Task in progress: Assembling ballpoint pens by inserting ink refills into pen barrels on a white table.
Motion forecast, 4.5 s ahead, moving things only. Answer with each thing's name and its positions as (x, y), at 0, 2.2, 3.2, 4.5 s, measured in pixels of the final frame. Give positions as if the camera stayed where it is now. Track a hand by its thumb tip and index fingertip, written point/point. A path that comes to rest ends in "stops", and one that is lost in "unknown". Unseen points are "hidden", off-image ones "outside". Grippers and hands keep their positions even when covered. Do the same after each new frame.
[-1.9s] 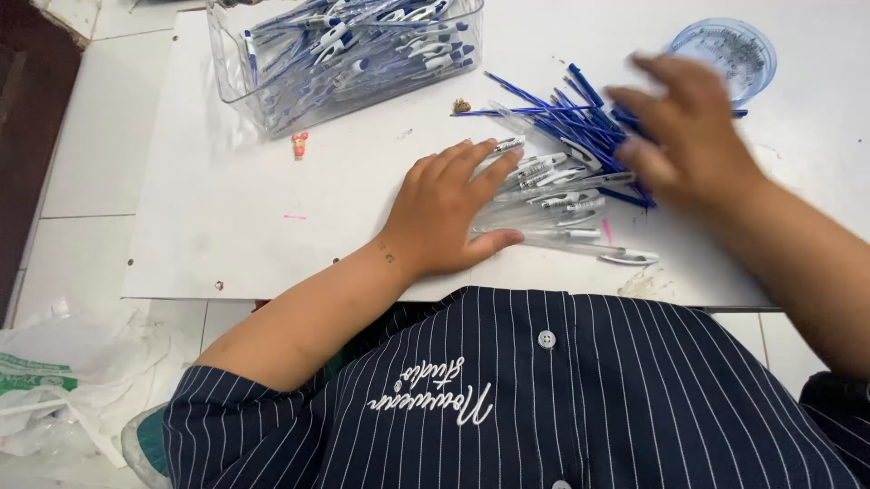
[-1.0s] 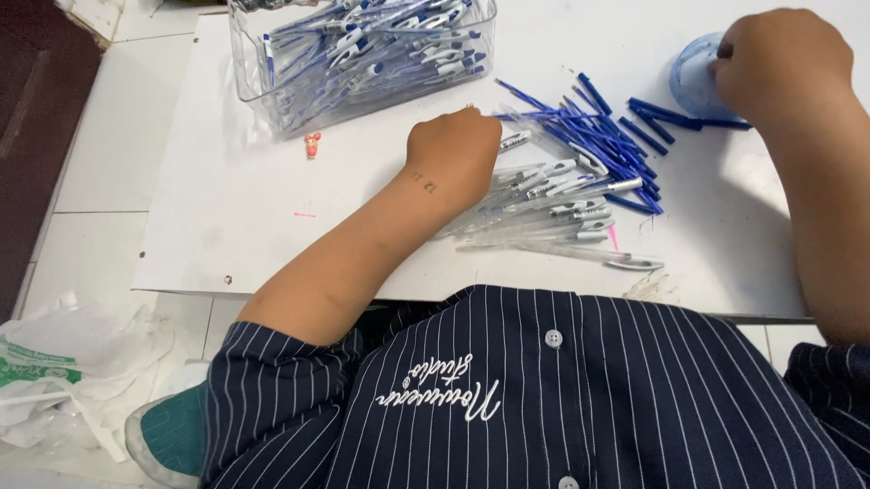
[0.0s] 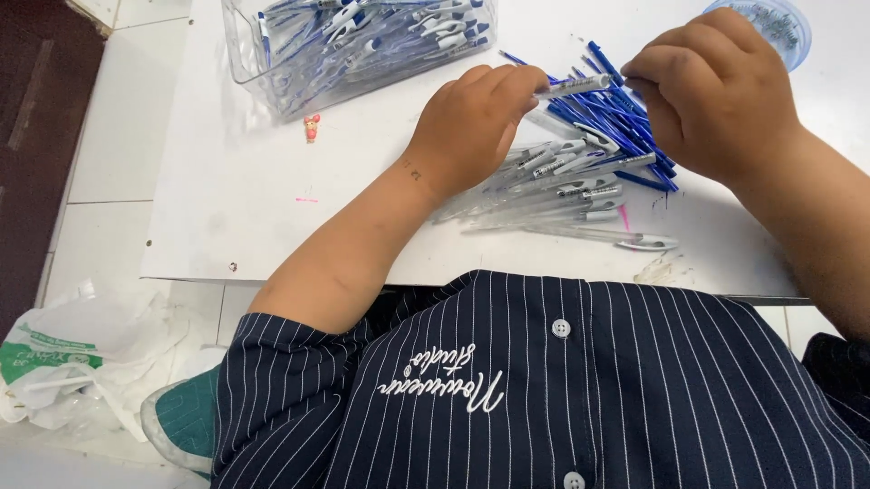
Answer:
clear pen barrel with white clip: (557, 90) (535, 67) (537, 55) (561, 119)
thin blue ink refill: hidden (637, 34) (529, 62) (556, 122)
dark blue pen plunger: hidden hidden (677, 95) (603, 111)
left hand: (521, 104)/(541, 94) (506, 84)/(510, 78) (513, 79)/(512, 77) (548, 131)/(543, 126)
right hand: (637, 67)/(637, 67) (716, 9)/(702, 14) (678, 96)/(681, 85) (630, 104)/(610, 103)

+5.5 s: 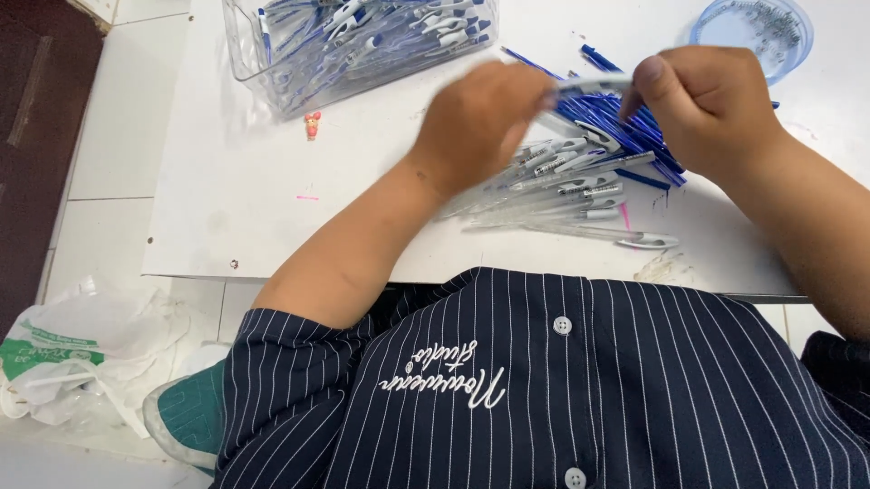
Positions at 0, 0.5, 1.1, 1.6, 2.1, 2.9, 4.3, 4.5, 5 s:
clear pen barrel with white clip: (560, 122) (560, 122) (566, 125) (565, 116) (566, 80) (571, 76) (541, 34) (545, 32) (564, 48)
thin blue ink refill: hidden hidden hidden hidden hidden hidden (687, 9) (689, 8) (655, 27)
left hand: (540, 91)/(541, 93) (478, 49)/(473, 22) (519, 115)/(533, 95) (481, 102)/(519, 101) (483, 89)/(518, 77) (487, 89)/(520, 79) (468, 81)/(504, 56) (466, 81)/(503, 58) (478, 84)/(511, 65)
right hand: (644, 58)/(626, 112) (692, 8)/(686, 25) outside (724, 52)/(729, 39) (713, 23)/(708, 19) (656, 65)/(657, 60) (731, 6)/(710, 26) (736, 2)/(718, 22) (654, 52)/outside

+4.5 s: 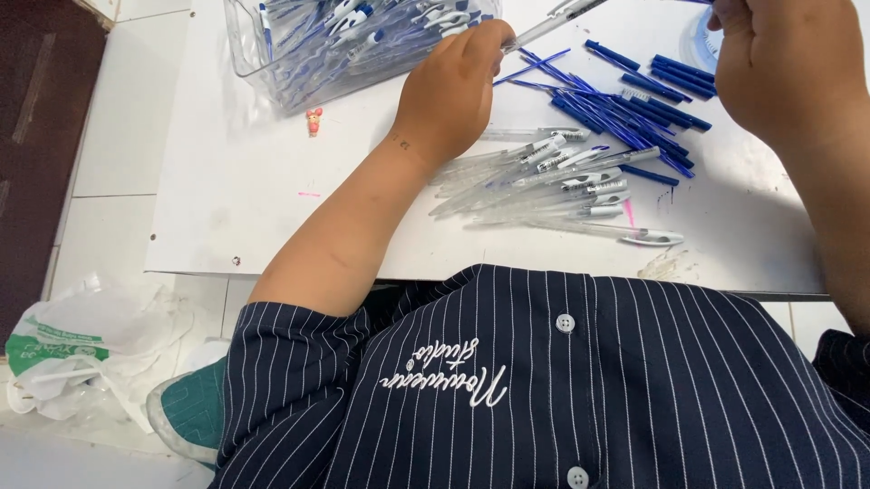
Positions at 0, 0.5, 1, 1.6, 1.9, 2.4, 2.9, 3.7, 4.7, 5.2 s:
clear pen barrel with white clip: (546, 26) (566, 42) (527, 22) (563, 32) (567, 40) (570, 46) (569, 47) (585, 63) (592, 60) hidden
thin blue ink refill: (693, 1) (659, 21) (524, 25) (547, 42) (550, 49) (554, 53) (553, 53) (569, 66) (573, 64) hidden
dark blue pen plunger: hidden hidden hidden hidden (661, 60) (676, 29) (675, 22) (642, 58) (645, 54) hidden
left hand: (467, 77)/(505, 54) (479, 80)/(512, 60) (482, 57)/(498, 45) (500, 68)/(513, 63) (503, 71)/(515, 65) (503, 75)/(519, 68) (494, 77)/(517, 69) (495, 81)/(532, 70) (510, 78)/(538, 68) (484, 37)/(494, 7)
right hand: outside/(724, 15) (658, 46)/outside (655, 86)/(652, 81) (661, 76)/(662, 79) (658, 95)/(655, 89) (674, 39)/(678, 32) (690, 26)/(688, 22) (651, 65)/(641, 19) (679, 24)/(665, 71) outside

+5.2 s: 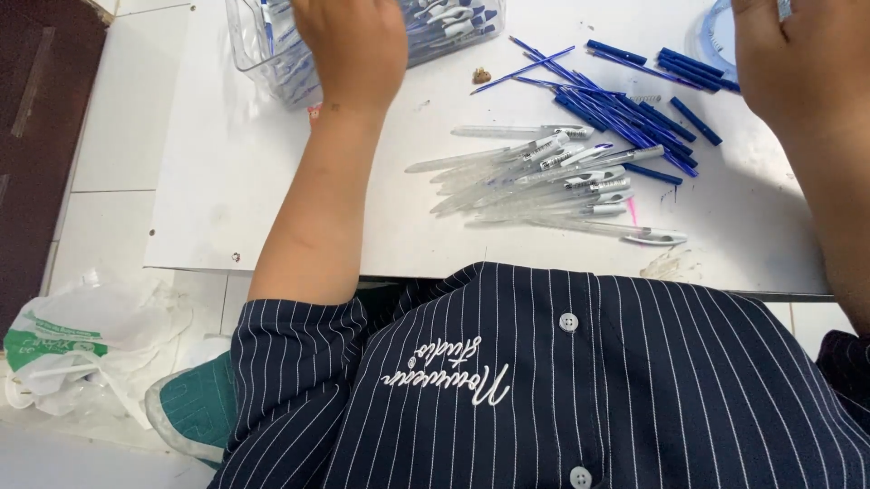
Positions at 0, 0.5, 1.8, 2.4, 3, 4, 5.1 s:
clear pen barrel with white clip: (523, 132) (523, 132) hidden (551, 115) (559, 102) (570, 108) (544, 87)
thin blue ink refill: (650, 71) (650, 71) (650, 71) (650, 71) (650, 71) hidden (616, 90)
left hand: (489, 33)/(500, 2) (529, 96)/(538, 68) (542, 147)/(534, 141) (552, 119)/(543, 115) (549, 111)/(569, 94) (548, 116)/(576, 100) (537, 102)/(550, 74)
right hand: outside (683, 36)/(687, 12) (729, 20)/(739, 17) (758, 32)/(764, 25) (639, 78)/(625, 77) (604, 108)/(598, 100) (664, 84)/(664, 79)

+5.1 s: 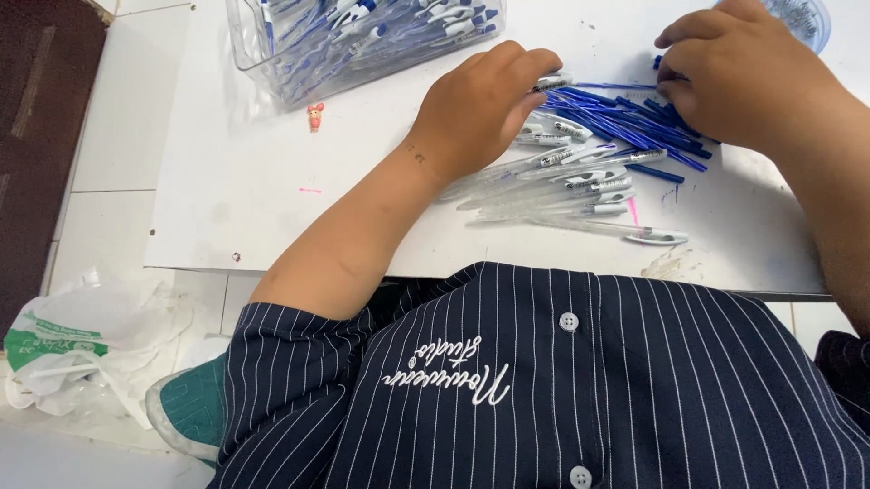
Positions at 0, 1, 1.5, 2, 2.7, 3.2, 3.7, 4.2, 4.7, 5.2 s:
clear pen barrel with white clip: (546, 83) (541, 71) (543, 74) (469, 14) (538, 53) (564, 86) (567, 90) (566, 73) (565, 72) (574, 93)
thin blue ink refill: (618, 86) (612, 65) (608, 77) hidden hidden hidden hidden (546, 80) (542, 79) (558, 97)
dark blue pen plunger: (688, 64) (688, 64) (688, 64) (688, 64) (659, 49) (613, 82) (613, 86) (648, 62) (636, 60) (620, 89)
left hand: (539, 98)/(553, 70) (532, 90)/(545, 63) (535, 89)/(547, 66) (477, 19)/outside (528, 69)/(548, 41) (556, 100)/(580, 62) (563, 110)/(569, 69) (554, 89)/(544, 83) (551, 87)/(543, 82) (563, 107)/(553, 95)
right hand: (666, 81)/(666, 76) (676, 59)/(682, 55) (663, 39)/(669, 36) unknown

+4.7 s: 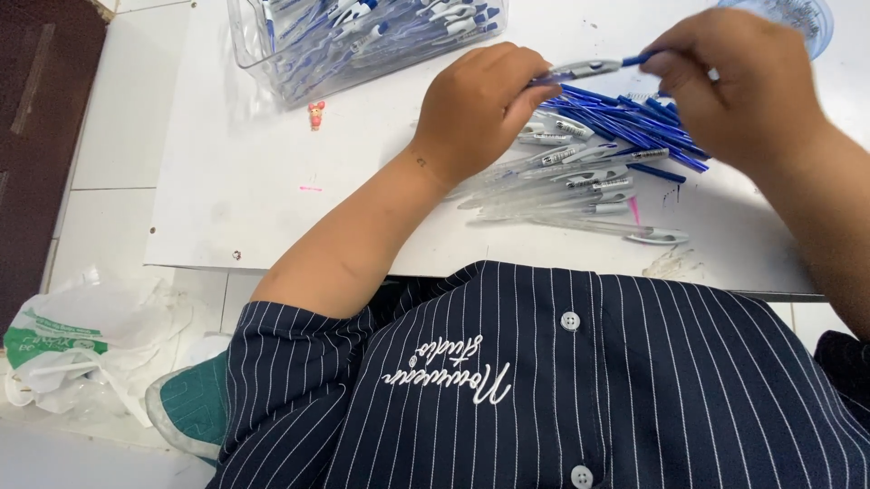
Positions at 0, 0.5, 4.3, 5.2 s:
clear pen barrel with white clip: (568, 72) (576, 93) hidden hidden
thin blue ink refill: (546, 79) (563, 97) hidden hidden
dark blue pen plunger: (639, 60) (622, 89) hidden hidden
left hand: (554, 86)/(546, 81) (566, 107)/(556, 94) (528, 66)/(534, 66) (527, 80)/(540, 69)
right hand: (659, 58)/(650, 55) (640, 66)/(634, 119) unknown

